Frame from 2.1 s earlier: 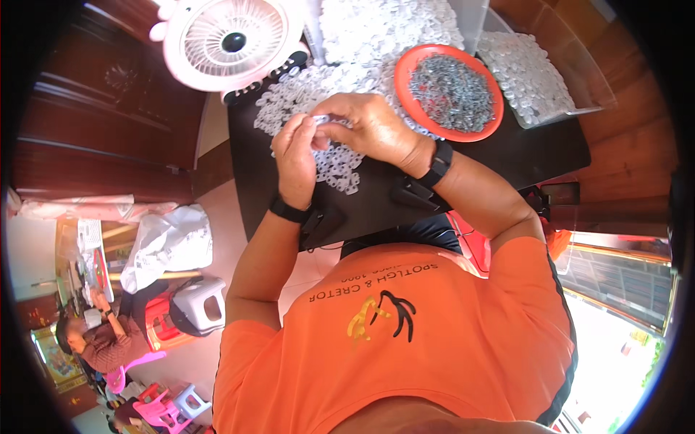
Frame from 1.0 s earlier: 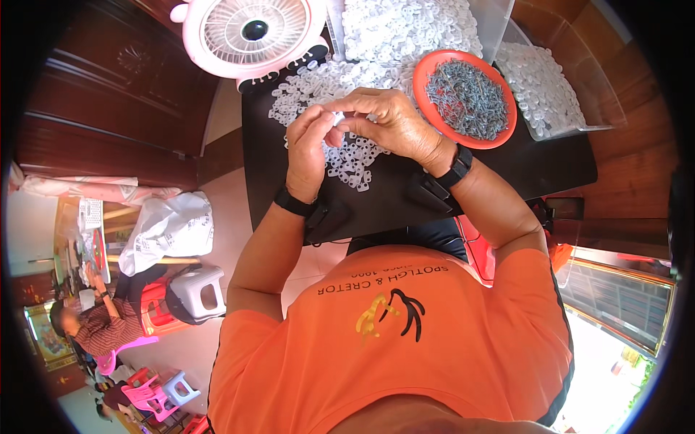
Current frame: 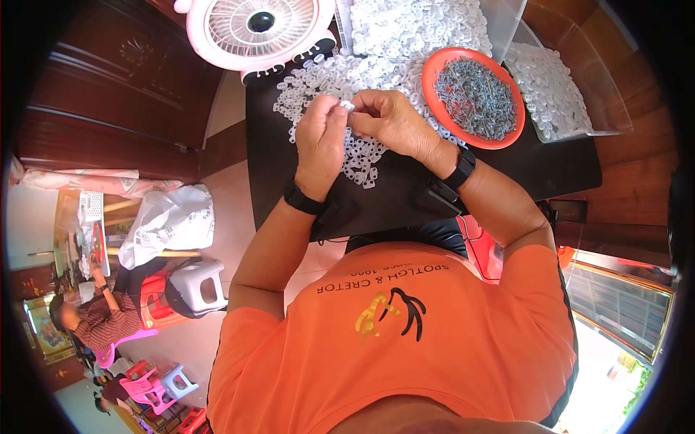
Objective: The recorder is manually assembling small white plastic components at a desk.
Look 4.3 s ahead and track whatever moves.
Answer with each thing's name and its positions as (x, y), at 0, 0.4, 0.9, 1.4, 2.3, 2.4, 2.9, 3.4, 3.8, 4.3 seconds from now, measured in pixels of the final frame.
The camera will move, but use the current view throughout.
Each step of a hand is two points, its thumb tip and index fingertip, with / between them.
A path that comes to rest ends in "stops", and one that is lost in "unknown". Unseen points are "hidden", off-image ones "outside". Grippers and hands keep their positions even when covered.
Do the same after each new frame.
small white plastic component: (346, 105) (351, 112) (341, 108) (344, 106) (334, 107) (339, 108) (343, 112) (351, 119) (345, 111) (342, 120)
left hand: (339, 108)/(339, 112) (345, 114)/(349, 120) (334, 105)/(339, 117) (337, 107)/(346, 119) (329, 103)/(334, 124) (332, 103)/(338, 122) (343, 110)/(353, 121) (344, 111)/(348, 125) (338, 104)/(342, 122) (338, 107)/(337, 127)
right hand: (351, 121)/(352, 123) (355, 124)/(371, 128) (351, 107)/(349, 115) (349, 121)/(354, 122) (362, 113)/(364, 111) (354, 120)/(358, 106) (355, 128)/(352, 111) (359, 127)/(356, 112) (359, 117)/(349, 103) (350, 126)/(346, 114)

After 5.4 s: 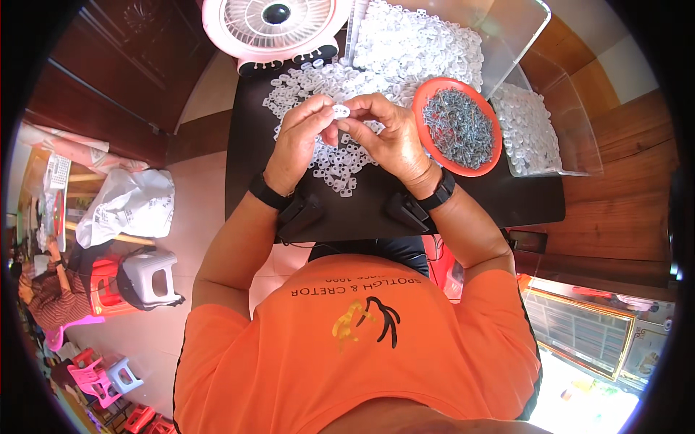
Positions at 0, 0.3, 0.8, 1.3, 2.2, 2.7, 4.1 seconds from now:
left hand: (329, 109)/(341, 117) (332, 109)/(338, 121) (334, 116)/(337, 133) (333, 111)/(339, 125) (331, 112)/(337, 122) (334, 117)/(333, 131) (335, 114)/(347, 121)
right hand: (341, 126)/(349, 109) (338, 134)/(345, 112) (339, 135)/(347, 122) (338, 132)/(342, 110) (341, 134)/(341, 110) (341, 137)/(344, 114) (355, 130)/(333, 104)

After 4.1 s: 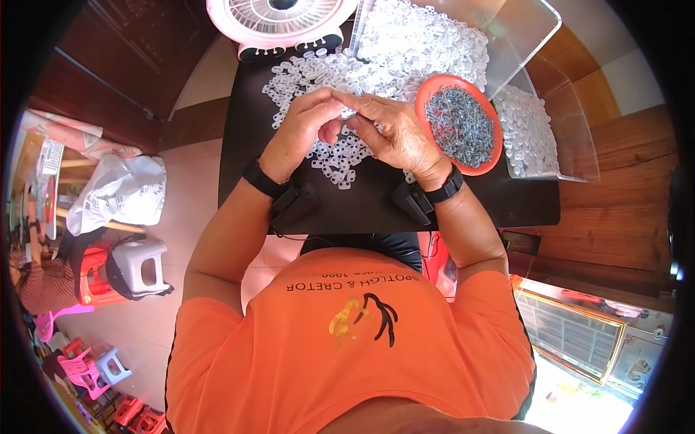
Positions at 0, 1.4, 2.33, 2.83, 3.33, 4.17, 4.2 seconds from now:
small white plastic component: (347, 113) hidden (340, 102) (342, 105) (334, 95) (343, 108) (343, 109)
left hand: (338, 104)/(350, 111) (344, 111)/(353, 120) (336, 101)/(337, 114) (336, 103)/(335, 116) (330, 96)/(332, 108) (341, 109)/(332, 124) (340, 110)/(335, 123)
right hand: (357, 121)/(337, 93) (350, 126)/(346, 107) (355, 117)/(351, 87) (346, 120)/(346, 98) (342, 113)/(343, 110) (349, 118)/(349, 124) (348, 119)/(350, 125)

